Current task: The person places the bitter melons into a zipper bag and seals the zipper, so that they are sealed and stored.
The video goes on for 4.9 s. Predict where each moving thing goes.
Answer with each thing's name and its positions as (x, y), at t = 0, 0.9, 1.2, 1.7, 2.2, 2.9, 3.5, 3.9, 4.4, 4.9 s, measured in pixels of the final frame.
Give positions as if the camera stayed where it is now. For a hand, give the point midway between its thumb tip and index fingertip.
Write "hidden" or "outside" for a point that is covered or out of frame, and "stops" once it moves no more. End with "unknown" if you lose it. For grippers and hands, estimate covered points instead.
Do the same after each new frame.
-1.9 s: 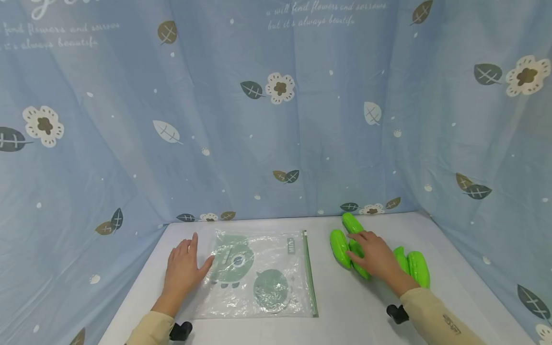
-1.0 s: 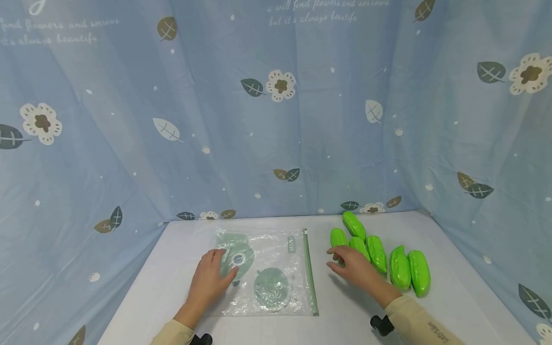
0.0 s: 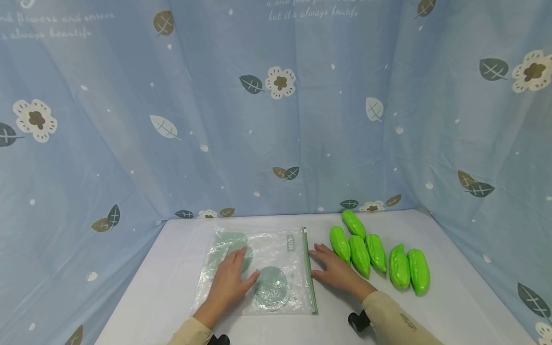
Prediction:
left hand: (248, 262) (284, 260) (289, 260) (293, 257) (299, 256) (295, 261) (296, 271) stops

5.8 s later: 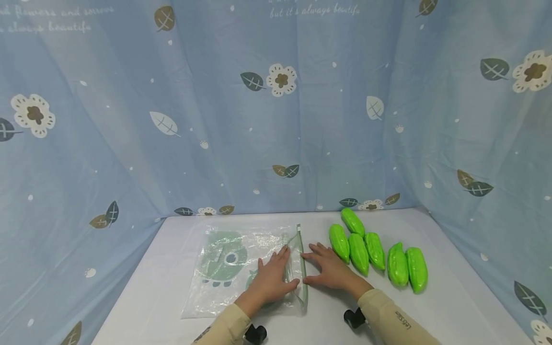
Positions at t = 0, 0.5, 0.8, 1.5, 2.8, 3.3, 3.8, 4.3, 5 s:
green bitter melon: (339, 242) (339, 242) (339, 242) (339, 242) (339, 242) (339, 243) (338, 243) (335, 248) (332, 255)
left hand: (292, 267) (283, 261) stops
right hand: (301, 270) (302, 270) (302, 269) (310, 265) (338, 239) (335, 240) (333, 242) (330, 247) (328, 257)

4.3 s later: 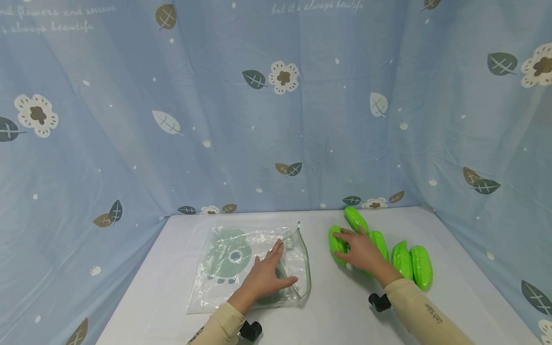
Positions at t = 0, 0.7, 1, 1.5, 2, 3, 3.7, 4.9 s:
green bitter melon: (338, 246) (335, 254) (334, 258) (333, 261) (331, 264) (330, 263) (320, 262) (303, 263)
right hand: (333, 245) (331, 255) (330, 259) (328, 262) (326, 266) (326, 265) (317, 265) (301, 263)

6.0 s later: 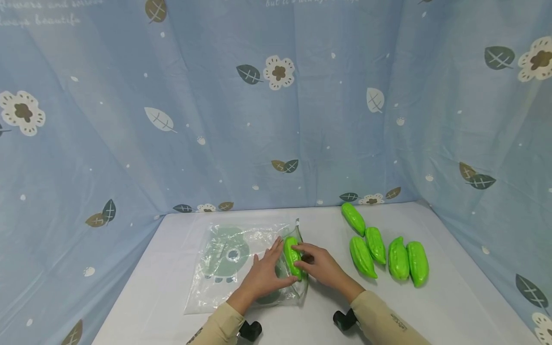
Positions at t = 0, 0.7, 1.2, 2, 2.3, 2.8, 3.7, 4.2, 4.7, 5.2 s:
green bitter melon: (362, 257) (362, 257) (362, 257) (362, 257) (362, 257) (362, 257) (361, 257) (361, 257) (356, 257) (345, 256)
right hand: (291, 257) (290, 257) (292, 257) (313, 260) (320, 260) (337, 255) (359, 253) (358, 259) (353, 259) (342, 258)

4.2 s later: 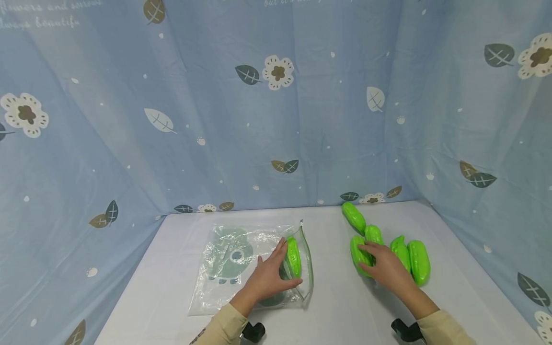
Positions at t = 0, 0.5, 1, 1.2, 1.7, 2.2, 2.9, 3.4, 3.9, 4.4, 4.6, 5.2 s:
green bitter melon: (361, 256) (356, 256) (345, 256) (338, 256) (328, 259) (325, 260) (327, 260) (327, 260) (324, 257) (318, 256) (314, 256) (309, 256)
right hand: (358, 258) (354, 258) (342, 258) (337, 258) (324, 261) (323, 261) (324, 262) (325, 262) (322, 261) (316, 260) (313, 260) (307, 258)

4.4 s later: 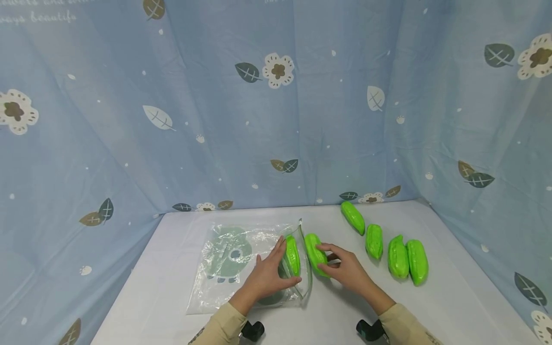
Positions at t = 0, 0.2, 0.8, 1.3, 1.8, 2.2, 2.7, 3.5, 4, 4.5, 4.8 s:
green bitter melon: (317, 255) (313, 255) (308, 255) (306, 255) (305, 254) (303, 254) (301, 254) (298, 255) (295, 255) stops
right hand: (315, 259) (312, 259) (306, 257) (305, 256) (303, 255) (301, 255) (300, 255) (295, 255) stops

